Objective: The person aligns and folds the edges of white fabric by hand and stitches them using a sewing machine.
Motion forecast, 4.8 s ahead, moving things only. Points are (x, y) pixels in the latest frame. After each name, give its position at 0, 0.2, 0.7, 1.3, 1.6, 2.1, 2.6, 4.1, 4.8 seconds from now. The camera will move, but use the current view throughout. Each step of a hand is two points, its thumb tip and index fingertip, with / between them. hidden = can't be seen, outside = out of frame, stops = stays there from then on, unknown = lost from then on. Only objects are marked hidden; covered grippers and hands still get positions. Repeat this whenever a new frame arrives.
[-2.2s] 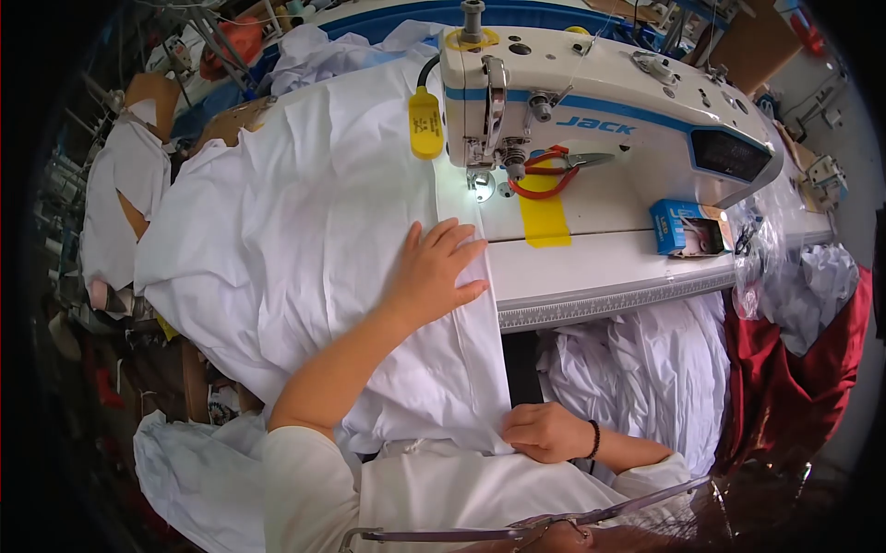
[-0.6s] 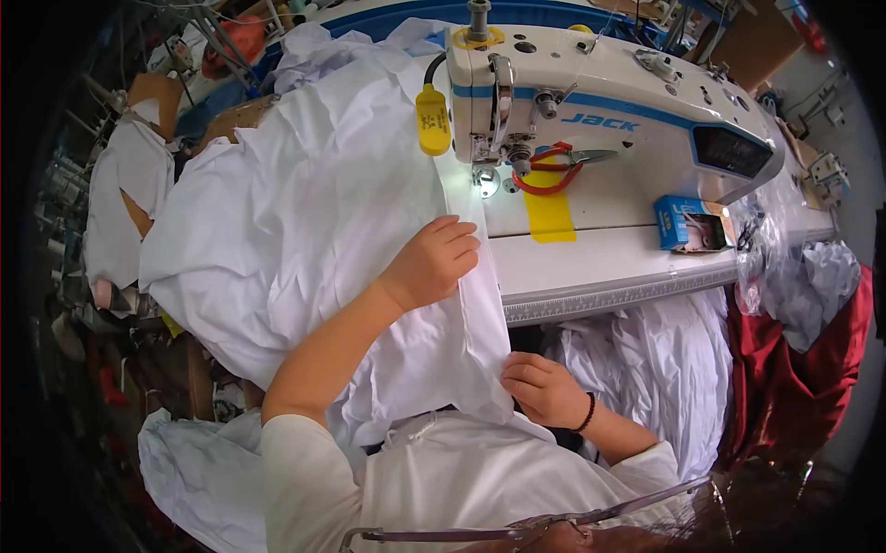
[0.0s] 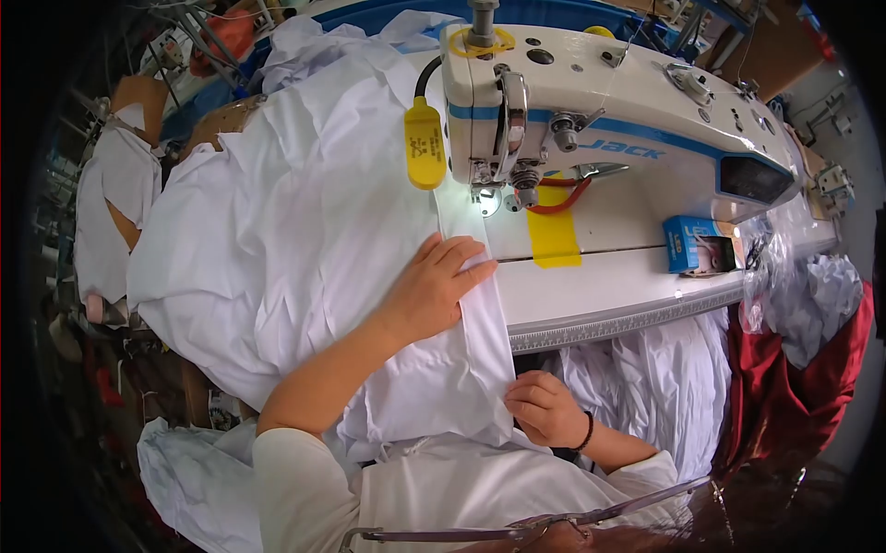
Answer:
white fabric garment: (330, 238) (330, 231) (329, 231) (325, 236) (325, 230) (318, 223) (323, 212) (308, 274) (312, 269)
left hand: (457, 293)/(490, 266) (458, 273)/(489, 243) (454, 275)/(473, 265) (455, 300)/(485, 280) (453, 289)/(484, 271) (451, 253)/(472, 245) (454, 263)/(483, 248) (390, 308)/(400, 256) (447, 354)/(469, 329)
right hand: (518, 412)/(506, 402) (514, 394)/(503, 382) (505, 366)/(496, 353) (509, 379)/(496, 366) (506, 375)/(496, 359) (498, 327)/(488, 306) (499, 316)/(490, 298) (526, 407)/(519, 413) (521, 369)/(517, 361)

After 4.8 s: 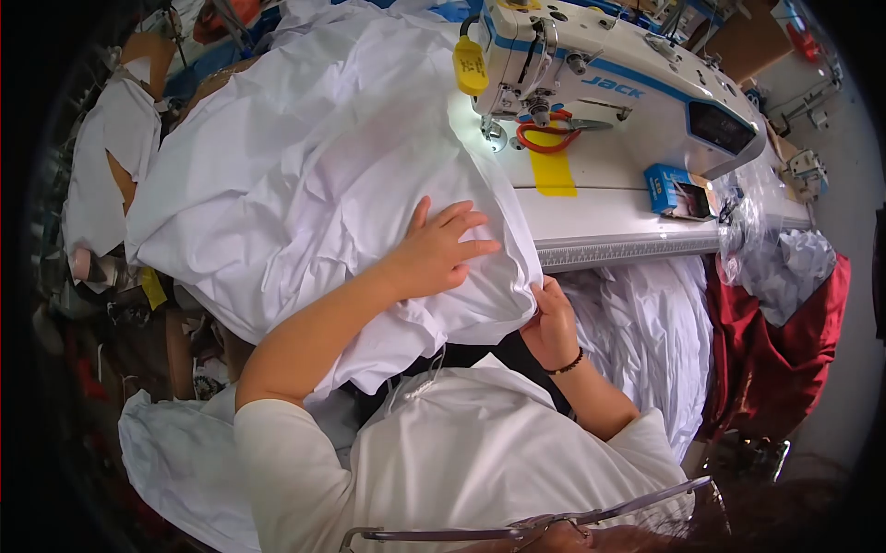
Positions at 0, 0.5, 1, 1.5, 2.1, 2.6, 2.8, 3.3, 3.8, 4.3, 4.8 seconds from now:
white fabric garment: (335, 187) (330, 184) (329, 179) (335, 169) (346, 153) (348, 139) (353, 131) (338, 137) (318, 165) (288, 157) (302, 124)
left hand: (461, 270)/(484, 242) (483, 267)/(503, 241) (481, 227)/(499, 205) (482, 221)/(496, 204) (474, 231)/(480, 216) (486, 208)/(496, 187) (480, 191)/(491, 168) (464, 161)/(472, 136) (486, 307)/(458, 236) (437, 171)/(424, 157) (454, 165)/(446, 146)
right hand: (531, 284)/(525, 278) (546, 246)/(546, 251) (516, 257)/(528, 238) (502, 264)/(503, 230) (502, 237)/(494, 218) (509, 233)/(502, 215) (506, 216)/(499, 200) (498, 181)/(490, 166) (480, 221)/(464, 210) (461, 187)/(457, 170) (460, 168)/(464, 159)

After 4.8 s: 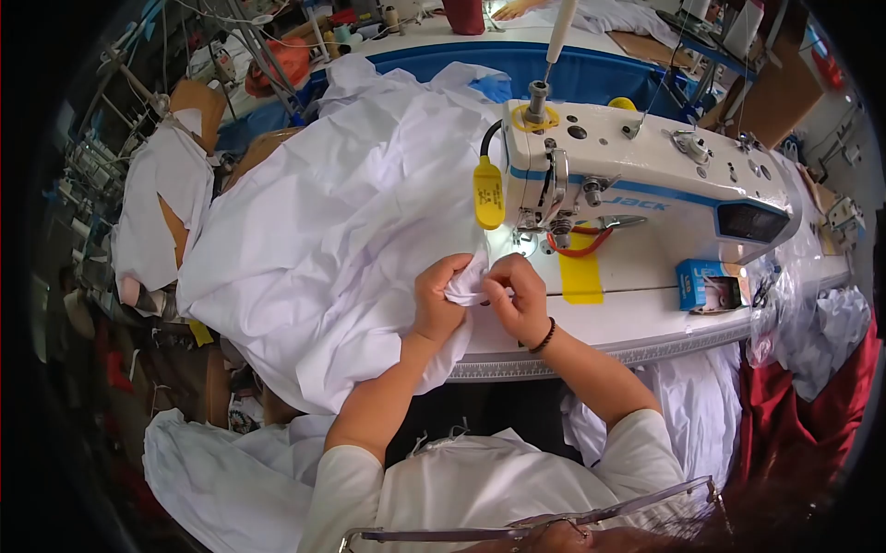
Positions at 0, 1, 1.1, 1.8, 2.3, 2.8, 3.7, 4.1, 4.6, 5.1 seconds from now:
left hand: (479, 278)/(471, 261) (486, 286)/(478, 266) (486, 284)/(476, 264) (483, 288)/(490, 263) (481, 283)/(479, 269) stops
right hand: (482, 287)/(487, 277) (494, 260)/(488, 264) stops

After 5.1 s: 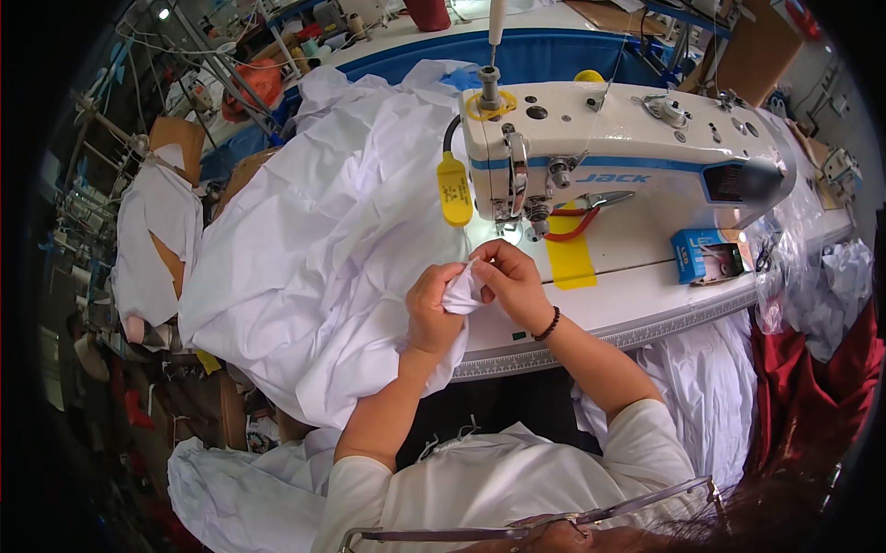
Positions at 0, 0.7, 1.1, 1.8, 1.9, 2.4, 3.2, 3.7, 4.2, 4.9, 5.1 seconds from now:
white fabric garment: (328, 243) (330, 243) (329, 243) (322, 250) (321, 252) (324, 257) (322, 261) (322, 262) (325, 262) (323, 264) (320, 268)
left hand: (469, 283)/(461, 269) (470, 285)/(467, 272) (463, 280)/(462, 271) (451, 277)/(447, 269) (445, 277)/(438, 271) (470, 311)/(460, 275) (445, 295)/(442, 288) (462, 306)/(453, 301) (461, 299)/(451, 301) (493, 342)/(478, 322) (431, 305)/(415, 309)
right hand: (476, 260)/(471, 259) (476, 268)/(473, 267) (479, 277)/(475, 268) (465, 288)/(462, 273) (459, 293)/(457, 278) (467, 269)/(477, 269) (471, 301)/(466, 289) (471, 294)/(471, 288) (473, 297)/(472, 289) (481, 279)/(486, 279) (475, 288)/(480, 287)

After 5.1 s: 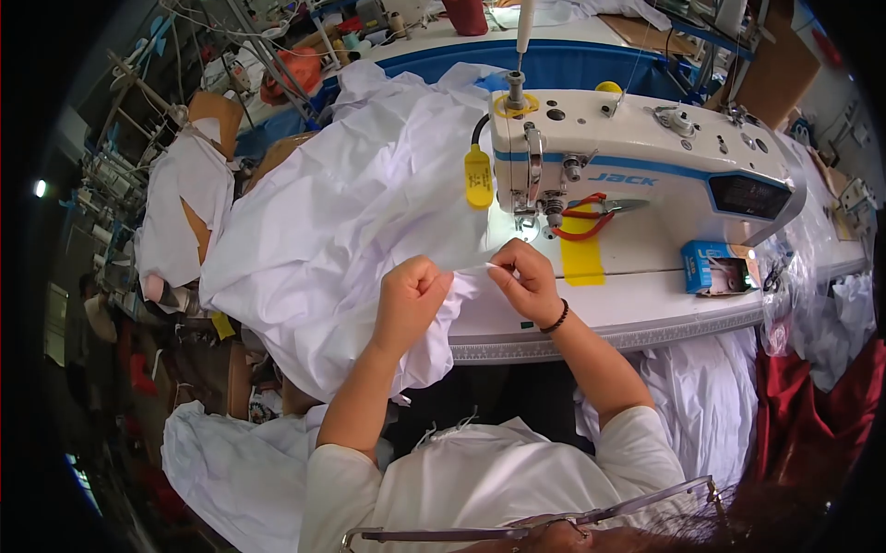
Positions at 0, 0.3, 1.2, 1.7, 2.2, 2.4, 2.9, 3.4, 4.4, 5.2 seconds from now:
white fabric garment: (349, 238) (349, 234) (344, 234) (344, 233) (343, 232) (346, 231) (345, 232) (348, 231) (356, 234) (370, 253)
white-handled awl: (525, 28) (525, 28) (525, 28) (566, 147) (590, 267) (592, 263) hidden hidden (629, 9) (523, 50)
left hand: (448, 283)/(433, 284) (480, 271)/(477, 263) (472, 282)/(473, 280) (472, 284)/(471, 273) (479, 284)/(479, 272) (482, 284)/(481, 274) (488, 284)/(485, 274) (482, 278)/(485, 270) (527, 348)/(524, 345) (484, 308)/(490, 291)
right hand: (490, 272)/(495, 271) (492, 271)/(494, 267) (507, 214)/(482, 197) (536, 143)/(514, 123) (519, 285)/(494, 275) (521, 288)/(497, 277) (506, 289)/(494, 279) (501, 281)/(495, 271) (543, 55)/(542, 54) (532, 353)/(525, 342)

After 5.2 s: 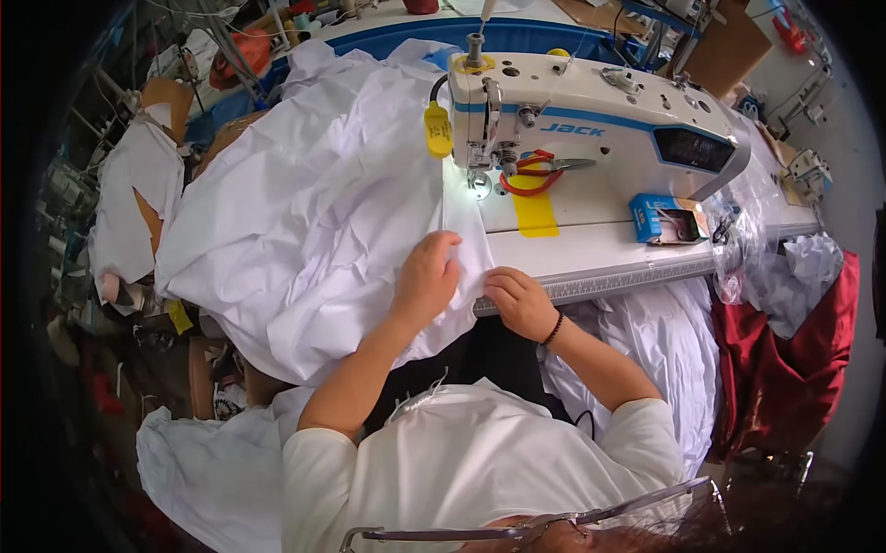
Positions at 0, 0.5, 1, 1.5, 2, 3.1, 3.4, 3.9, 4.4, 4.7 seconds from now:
white fabric garment: (330, 214) (334, 211) (328, 208) (329, 203) (336, 187) (334, 180) (333, 179) (337, 171) stops
left hand: (444, 262)/(449, 244) (461, 239)/(463, 214) (450, 231)/(440, 198) (465, 242)/(454, 205) (475, 254)/(473, 212) (460, 253)/(470, 227) (455, 253)/(471, 228) (449, 229)/(468, 209) (447, 203)/(465, 187) (446, 202)/(463, 185)
right hand: (495, 303)/(487, 292) (493, 313)/(481, 293) (496, 299)/(486, 282) (499, 300)/(489, 284) (499, 298)/(491, 282) (493, 248)/(482, 227) (497, 247)/(481, 227) (489, 223)/(479, 209) (496, 212)/(480, 196) (495, 211)/(480, 197)

